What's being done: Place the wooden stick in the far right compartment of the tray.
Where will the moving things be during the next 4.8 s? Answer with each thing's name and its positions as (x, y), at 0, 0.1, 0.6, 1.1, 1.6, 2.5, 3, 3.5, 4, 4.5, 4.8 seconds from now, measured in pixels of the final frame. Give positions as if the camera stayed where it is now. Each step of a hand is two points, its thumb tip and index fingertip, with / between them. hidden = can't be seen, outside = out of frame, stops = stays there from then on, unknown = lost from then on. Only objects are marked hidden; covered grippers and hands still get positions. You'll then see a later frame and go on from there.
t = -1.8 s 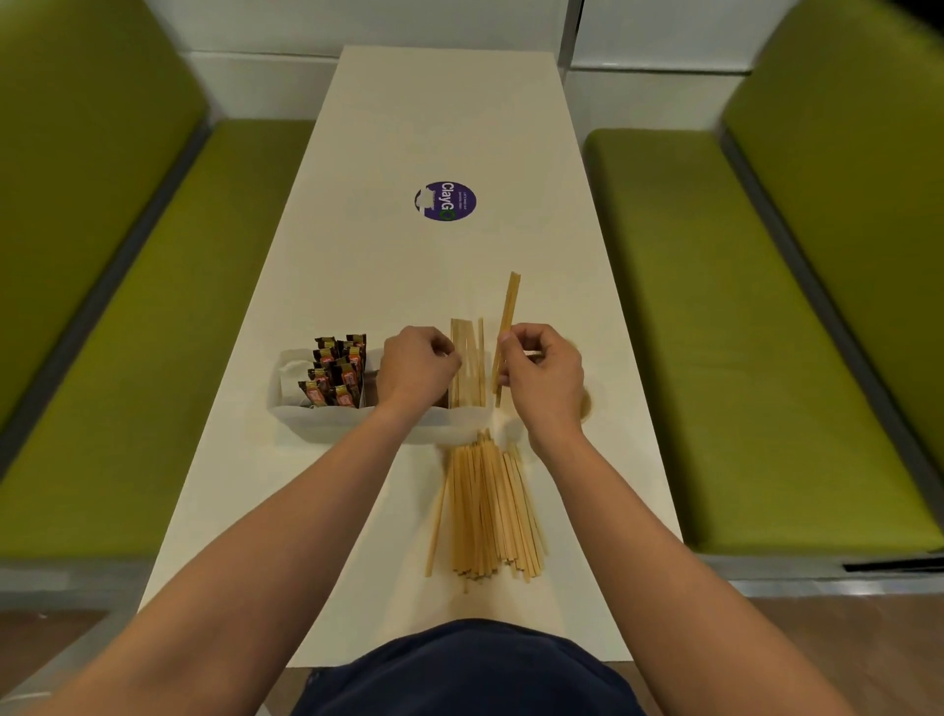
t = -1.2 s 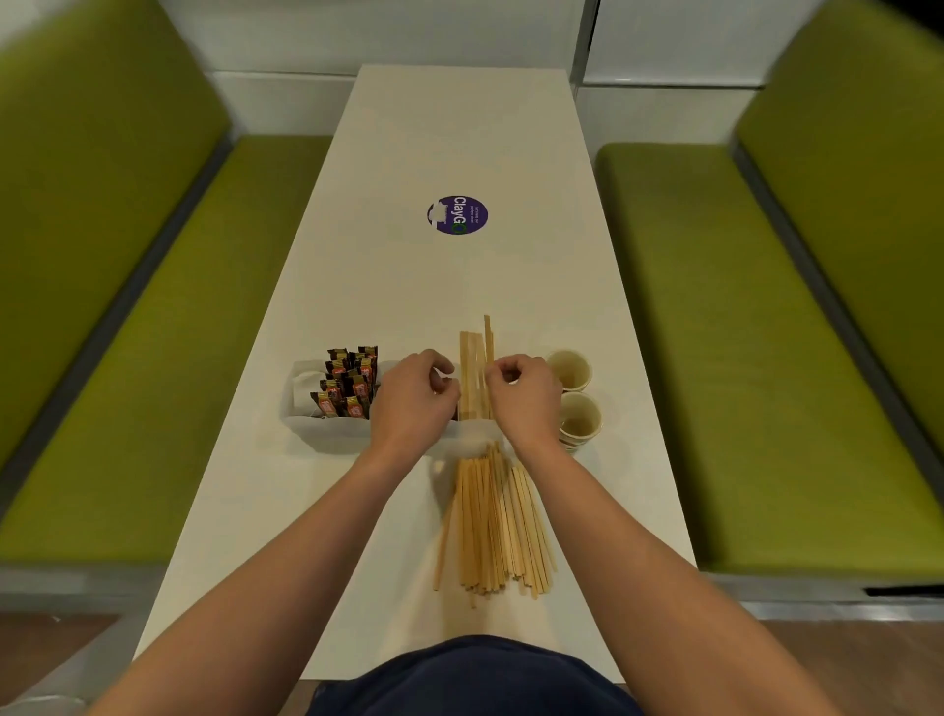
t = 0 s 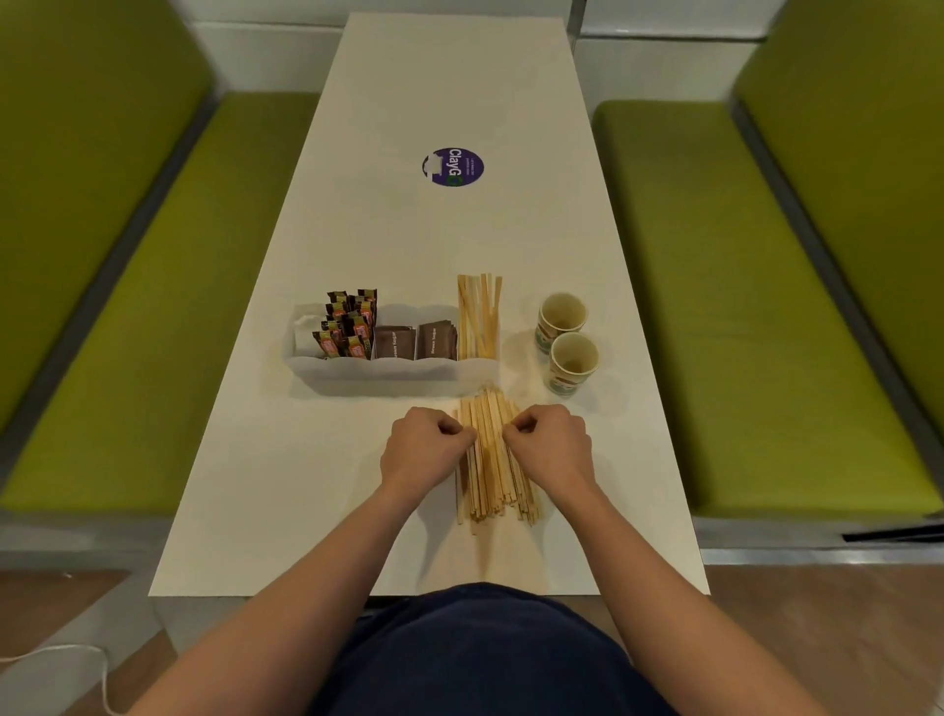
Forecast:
few wooden stir sticks: (460, 458) (458, 454) (457, 401) (466, 296) (466, 318) hidden hidden hidden hidden hidden hidden
few wooden stir sticks: (513, 455) (514, 454) (522, 443) (523, 354) (498, 294) hidden hidden hidden hidden hidden hidden
few wooden stir sticks: hidden hidden hidden hidden hidden hidden hidden (481, 457) (467, 443) (464, 289) (468, 307)
wooden stir stick: hidden hidden hidden hidden hidden hidden hidden (511, 454) (523, 443) (529, 395) (528, 337)
left hand: (473, 429)/(468, 440) (467, 430)/(467, 438) (457, 383)/(462, 390) (468, 271)/(468, 282) (475, 311)/(461, 306) (458, 308)/(447, 291) (491, 427)/(469, 443) (483, 437)/(471, 453) (467, 430)/(466, 437) (466, 284)/(466, 290) (470, 302)/(469, 309)
right hand: (510, 427)/(508, 431) (511, 425)/(507, 430) (516, 419)/(512, 422) (529, 345)/(524, 346) (506, 281)/(504, 282) (496, 329)/(506, 314) (509, 427)/(524, 424) (510, 431)/(512, 440) (522, 422)/(519, 425) (535, 370)/(531, 377) (537, 322)/(532, 328)

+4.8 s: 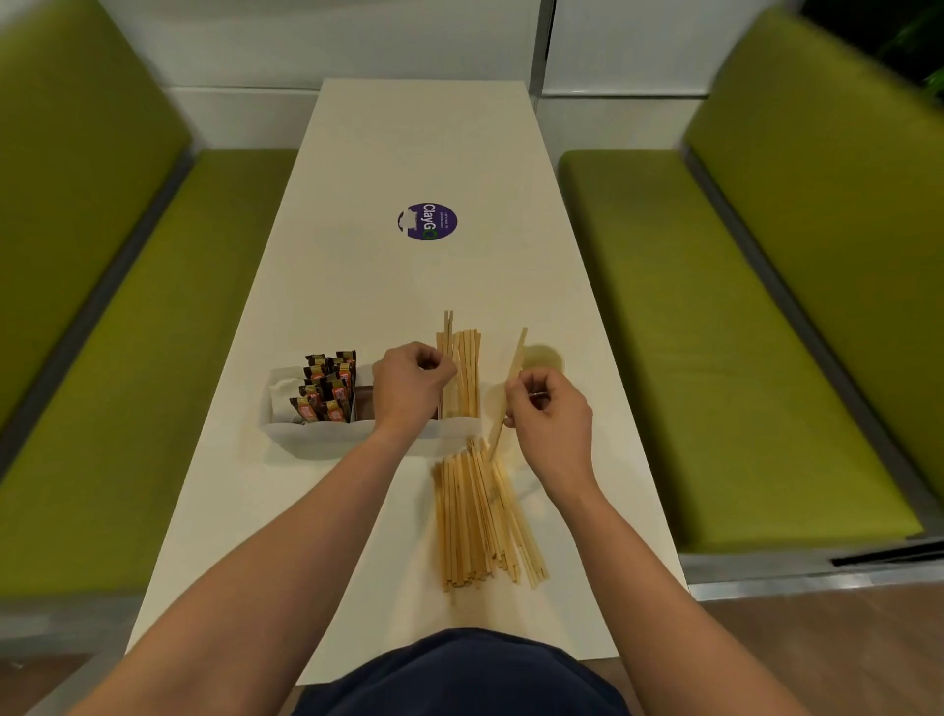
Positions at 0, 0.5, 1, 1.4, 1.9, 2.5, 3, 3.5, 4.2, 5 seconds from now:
wooden stir stick: (507, 394) (475, 353) hidden hidden hidden hidden hidden hidden hidden hidden
few wooden stir sticks: hidden hidden hidden hidden (461, 522) (447, 501) (447, 355) hidden hidden hidden
wooden stir stick: hidden hidden hidden hidden (494, 516) (501, 506) (508, 436) (483, 347) hidden hidden
left hand: (449, 359)/(449, 366) (443, 375)/(437, 376) (441, 373)/(436, 369) (457, 467)/(446, 476) (465, 503)/(458, 522) (455, 485)/(453, 491) (453, 344)/(446, 345) (449, 371)/(443, 377) (438, 385)/(435, 370) (469, 497)/(450, 505)
right hand: (516, 379)/(511, 385) (481, 342)/(479, 345) (478, 361)/(481, 363) (492, 459)/(495, 460) (491, 492)/(495, 501) (496, 483)/(494, 489) (515, 423)/(512, 424) (486, 342)/(483, 345) (480, 375)/(476, 390) (488, 488)/(494, 492)

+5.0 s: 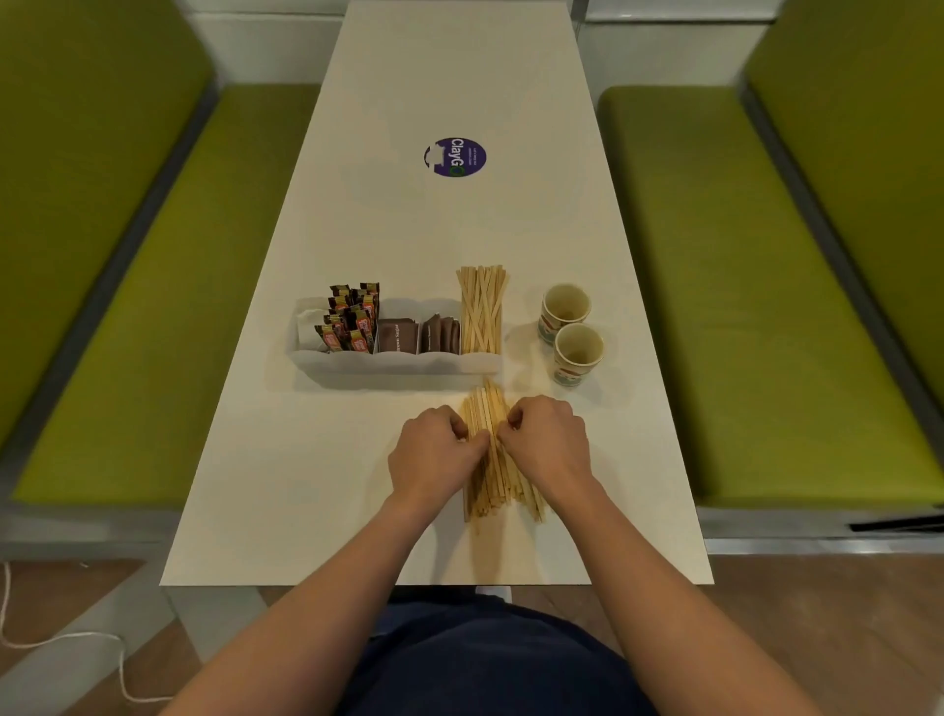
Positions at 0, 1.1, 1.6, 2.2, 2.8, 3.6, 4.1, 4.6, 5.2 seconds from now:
few wooden stir sticks: (476, 455) (463, 280) (470, 309) hidden hidden hidden hidden hidden hidden
wooden stir stick: (504, 450) (529, 397) (520, 292) (494, 310) hidden hidden hidden hidden hidden
few wooden stir sticks: hidden hidden hidden hidden hidden (466, 450) (457, 450) (464, 390) (465, 305)
few wooden stir sticks: hidden hidden hidden hidden hidden (498, 445) (515, 437) (517, 423) (533, 295)
left hand: (487, 430)/(468, 436) (463, 276)/(467, 280) (467, 309)/(464, 310) (457, 309)/(451, 307) (474, 411)/(458, 418) (463, 432)/(467, 444) (462, 432)/(465, 434) (467, 376)/(469, 380) (467, 306)/(467, 314)
right hand: (506, 423)/(512, 428) (540, 369)/(535, 372) (531, 267)/(526, 270) (502, 292)/(498, 304) (507, 404)/(518, 393) (496, 425)/(508, 436) (511, 417)/(511, 419) (515, 408)/(509, 410) (539, 292)/(534, 291)

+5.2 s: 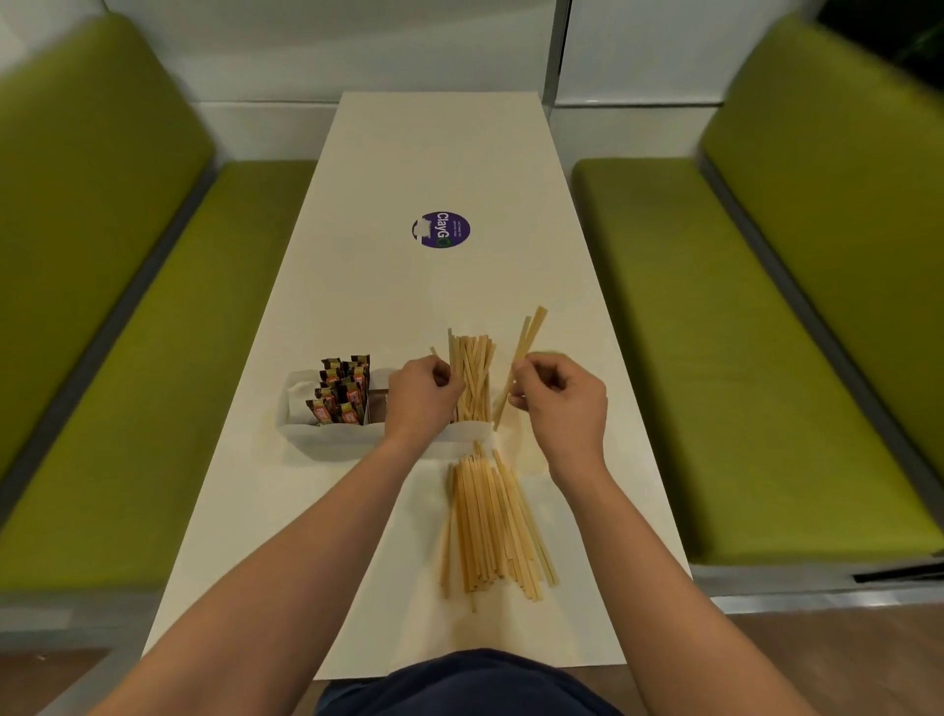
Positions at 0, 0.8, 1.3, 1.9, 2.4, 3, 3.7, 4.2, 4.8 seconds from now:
few wooden stir sticks: hidden hidden hidden hidden (463, 525) (445, 509) (455, 365) hidden hidden
few wooden stir sticks: hidden hidden hidden hidden (491, 520) (497, 500) (539, 419) (499, 347) (479, 375)
left hand: (455, 376)/(456, 384) (429, 363)/(417, 351) (454, 355)/(455, 345) (463, 461)/(451, 465) (459, 509)/(456, 518) (443, 497)/(444, 504) (458, 357)/(456, 363) (449, 384)/(448, 378) (453, 384)/(449, 373)
right hand: (524, 365)/(519, 364) (481, 373)/(491, 371) (498, 381)/(490, 398) (500, 462)/(501, 462) (491, 502)/(494, 510) (499, 483)/(494, 487) (547, 417)/(542, 423) (498, 346)/(499, 350) (488, 378)/(490, 381)

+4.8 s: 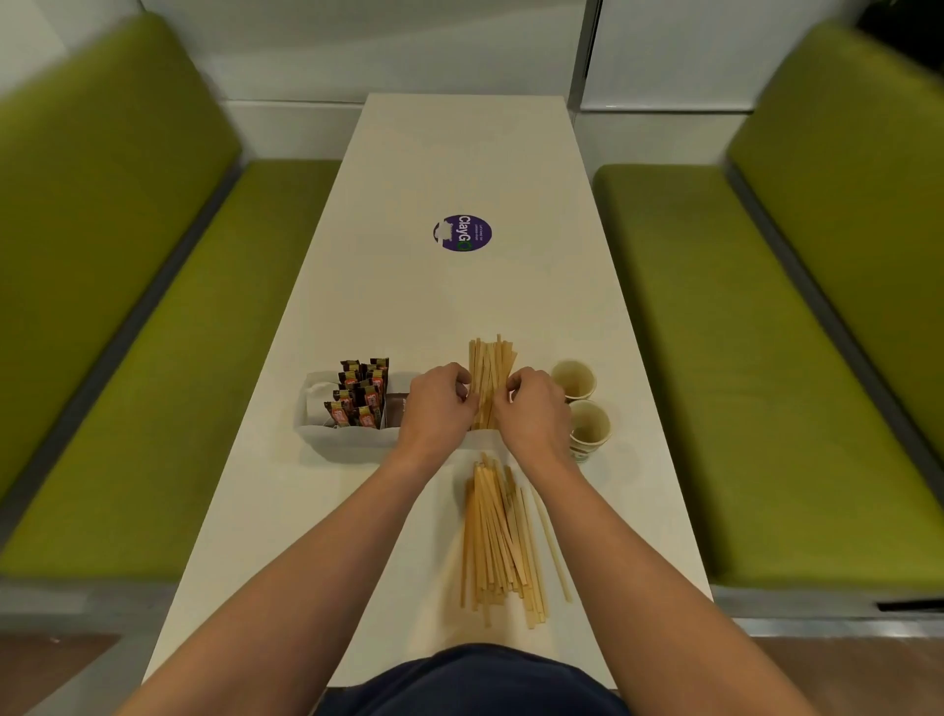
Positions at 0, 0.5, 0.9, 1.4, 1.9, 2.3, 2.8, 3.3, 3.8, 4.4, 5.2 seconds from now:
few wooden stir sticks: hidden hidden hidden (468, 537) (445, 537) (457, 485) (483, 364) (475, 384) hidden hidden hidden
few wooden stir sticks: hidden hidden hidden (512, 538) (528, 524) (532, 505) (544, 433) (516, 348) (503, 385) hidden hidden
left hand: (472, 391)/(468, 379) (473, 413)/(473, 391) (472, 505)/(457, 496) (470, 516)/(474, 514) (449, 513)/(454, 519) (454, 476)/(457, 480) (478, 349)/(481, 352) (478, 389)/(473, 383) (482, 378)/(458, 348) (481, 370)/(490, 356) (482, 367)/(488, 355)
right hand: (507, 386)/(510, 389) (510, 425)/(511, 413) (523, 505)/(539, 485) (516, 514)/(515, 517) (531, 511)/(522, 517) (537, 495)/(530, 498) (552, 433)/(548, 430) (520, 350)/(520, 350) (504, 372)/(510, 367) (509, 354)/(537, 336) (504, 350)/(511, 319)

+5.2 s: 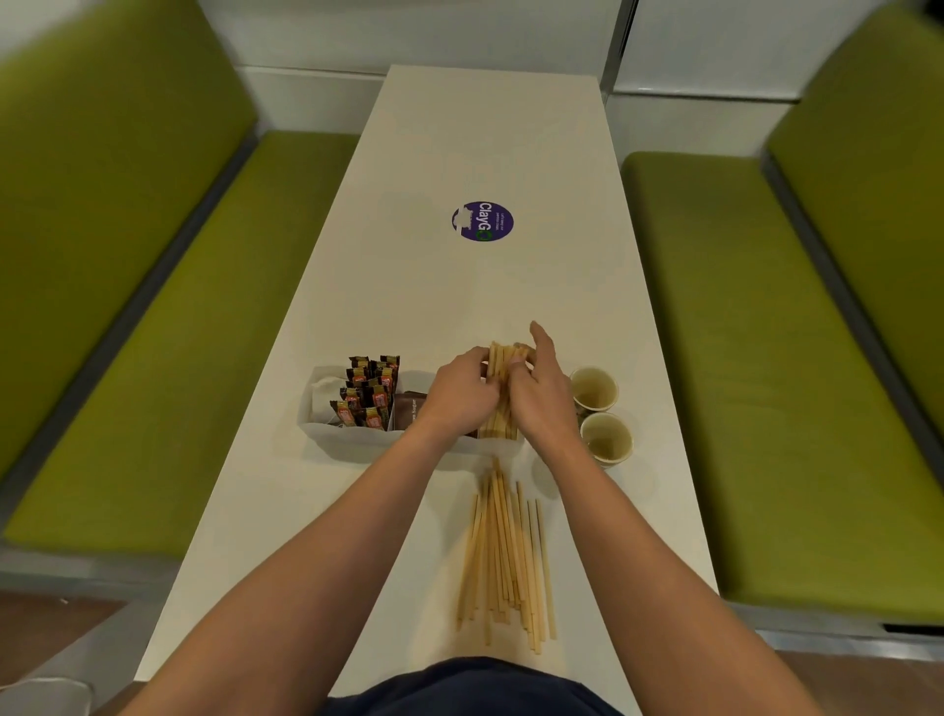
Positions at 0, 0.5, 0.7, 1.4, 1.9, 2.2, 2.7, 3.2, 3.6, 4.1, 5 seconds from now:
few wooden stir sticks: hidden hidden hidden hidden (479, 552) (461, 547) (470, 423) (491, 387) hidden hidden hidden
wooden stir stick: hidden hidden hidden hidden (520, 549) (524, 545) (549, 498) (555, 376) (520, 387) hidden hidden
left hand: (497, 372)/(504, 358) (496, 380)/(499, 378) (494, 383)/(503, 371) (473, 461)/(469, 441) (475, 532)/(469, 531) (468, 530)/(468, 541) (466, 422)/(472, 426) (490, 384)/(490, 383) (481, 388)/(478, 383) (462, 447)/(457, 445) (448, 535)/(454, 530)
right hand: (523, 355)/(532, 321) (506, 363)/(492, 332) (512, 379)/(544, 317) (529, 481)/(530, 471) (518, 530)/(525, 534) (521, 522)/(521, 529) (554, 488)/(551, 491) (560, 377)/(556, 380) (527, 385)/(520, 390) (530, 453)/(528, 454) (528, 527)/(520, 525)

